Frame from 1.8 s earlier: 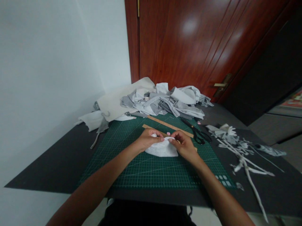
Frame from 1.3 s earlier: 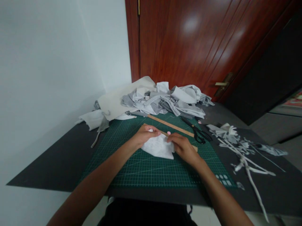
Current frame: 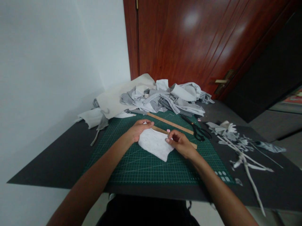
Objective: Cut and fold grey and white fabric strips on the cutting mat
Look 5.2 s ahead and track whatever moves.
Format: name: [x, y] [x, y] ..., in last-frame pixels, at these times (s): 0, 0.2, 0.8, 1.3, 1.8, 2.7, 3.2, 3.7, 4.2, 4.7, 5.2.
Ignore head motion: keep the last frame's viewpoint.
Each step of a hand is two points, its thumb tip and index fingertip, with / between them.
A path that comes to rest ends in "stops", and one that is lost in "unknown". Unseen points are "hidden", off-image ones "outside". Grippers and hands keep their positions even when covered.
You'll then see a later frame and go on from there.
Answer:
white fabric piece: [156, 144] [156, 142] [153, 143] [156, 144] [158, 148] [163, 160] [162, 153] [161, 165] [161, 156] [164, 153] [166, 152]
left hand: [156, 123]/[151, 124] [155, 122]/[149, 123] [154, 122]/[148, 123] [156, 126]/[150, 126] [158, 130]/[154, 131] [165, 138]/[163, 142] [163, 133]/[162, 135] [165, 146]/[166, 147] [165, 133]/[164, 135] [166, 134]/[169, 132] [165, 137]/[168, 123]
right hand: [166, 139]/[171, 140] [169, 139]/[171, 140] [170, 146]/[167, 146] [169, 144]/[168, 141] [172, 141]/[171, 141] [171, 143]/[171, 145] [169, 146]/[169, 147] [164, 148]/[164, 150] [161, 144]/[163, 147] [166, 139]/[166, 141] [168, 138]/[167, 139]

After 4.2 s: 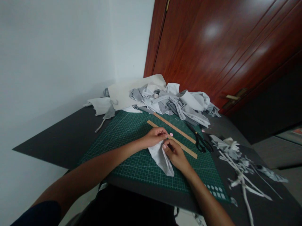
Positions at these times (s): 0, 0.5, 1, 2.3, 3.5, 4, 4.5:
white fabric piece: [161, 158] [165, 155] [167, 154] [170, 154] [175, 143] stops
left hand: [169, 136]/[168, 137] [170, 137]/[173, 136] [169, 139]/[174, 127] [171, 142]/[175, 124] [179, 159]/[177, 138] [174, 137]/[173, 136] [171, 133]/[165, 141]
right hand: [164, 145]/[165, 149] [170, 141]/[169, 143] [172, 141]/[171, 142] [173, 139]/[173, 140] [188, 135]/[184, 139] stops

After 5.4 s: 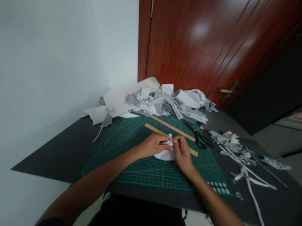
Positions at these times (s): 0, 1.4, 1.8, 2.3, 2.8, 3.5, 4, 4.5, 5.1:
white fabric piece: [166, 153] [165, 156] [164, 156] [166, 144] [160, 133] [162, 133] [165, 135] stops
left hand: [172, 149]/[167, 149] [173, 141]/[170, 149] [174, 147]/[163, 151] [168, 133]/[167, 138] [155, 126]/[160, 127] [154, 127]/[161, 126] [156, 128]/[162, 129] [156, 128]/[160, 129] [157, 130]/[159, 131]
right hand: [174, 140]/[173, 143] [171, 140]/[170, 139] [169, 140]/[170, 140] [171, 137]/[167, 138] [169, 139]/[170, 134] [169, 139]/[172, 132] [170, 139]/[171, 136] [171, 140]/[174, 132] [173, 142]/[164, 142]

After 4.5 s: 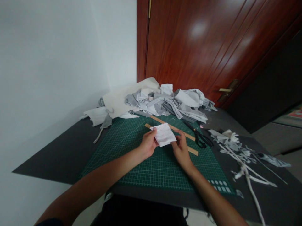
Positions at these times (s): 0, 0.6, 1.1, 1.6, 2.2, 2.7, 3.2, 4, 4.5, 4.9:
white fabric piece: [164, 134] [163, 136] [161, 134] [162, 134] [164, 135] [165, 140] [164, 143] [158, 144] [153, 150] [154, 147]
left hand: [156, 128]/[160, 129] [157, 130]/[159, 131] [156, 128]/[159, 130] [156, 130]/[160, 130] [157, 130]/[161, 131] [159, 131]/[161, 137] [165, 134]/[165, 140] [161, 135]/[158, 140] [159, 143]/[157, 146] [159, 139]/[157, 139]
right hand: [171, 139]/[174, 131] [173, 142]/[164, 142] [165, 146]/[163, 140] [166, 148]/[159, 146] [167, 149]/[159, 145] [158, 157]/[152, 156] [166, 143]/[172, 132] [164, 146]/[168, 144] [158, 158]/[154, 150] [149, 179]/[145, 154]

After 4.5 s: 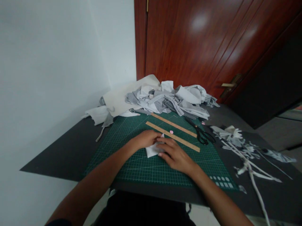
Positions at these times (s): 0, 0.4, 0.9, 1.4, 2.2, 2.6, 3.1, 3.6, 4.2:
white fabric piece: [154, 148] [155, 144] [158, 142] [160, 142] [160, 142] [159, 142] [158, 144] [159, 145] [161, 146]
left hand: [160, 141]/[159, 144] [161, 137]/[158, 136] [163, 132]/[163, 136] [165, 135]/[163, 140] [161, 137]/[162, 139] [160, 138]/[162, 139] [161, 140]/[161, 142] [162, 142]/[161, 143] [163, 143]/[163, 144]
right hand: [160, 155]/[155, 147] [151, 176]/[146, 152] [150, 177]/[147, 149] [170, 140]/[169, 142] [159, 153]/[159, 146] [160, 149]/[159, 144] [161, 150]/[157, 147] [160, 151]/[160, 150] [161, 149]/[163, 151]

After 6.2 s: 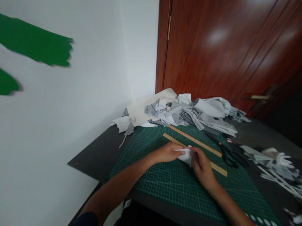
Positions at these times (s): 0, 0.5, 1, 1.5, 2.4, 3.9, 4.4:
white fabric piece: [185, 156] [236, 137] [268, 164] stops
long grey fabric strip: [129, 130] [129, 130] [129, 127] [172, 142] [201, 145] [187, 174] [184, 172]
left hand: [185, 153]/[183, 158] [155, 124]/[155, 123] [135, 127]/[133, 128] [175, 140]/[171, 140] [161, 135]/[163, 135] [175, 139]/[173, 141] [167, 134]/[167, 135]
right hand: [192, 154]/[187, 150] [240, 142]/[241, 142] [242, 144]/[254, 145] [201, 149]/[192, 143] [233, 150]/[234, 159] [226, 152]/[229, 150] [223, 143]/[221, 149]

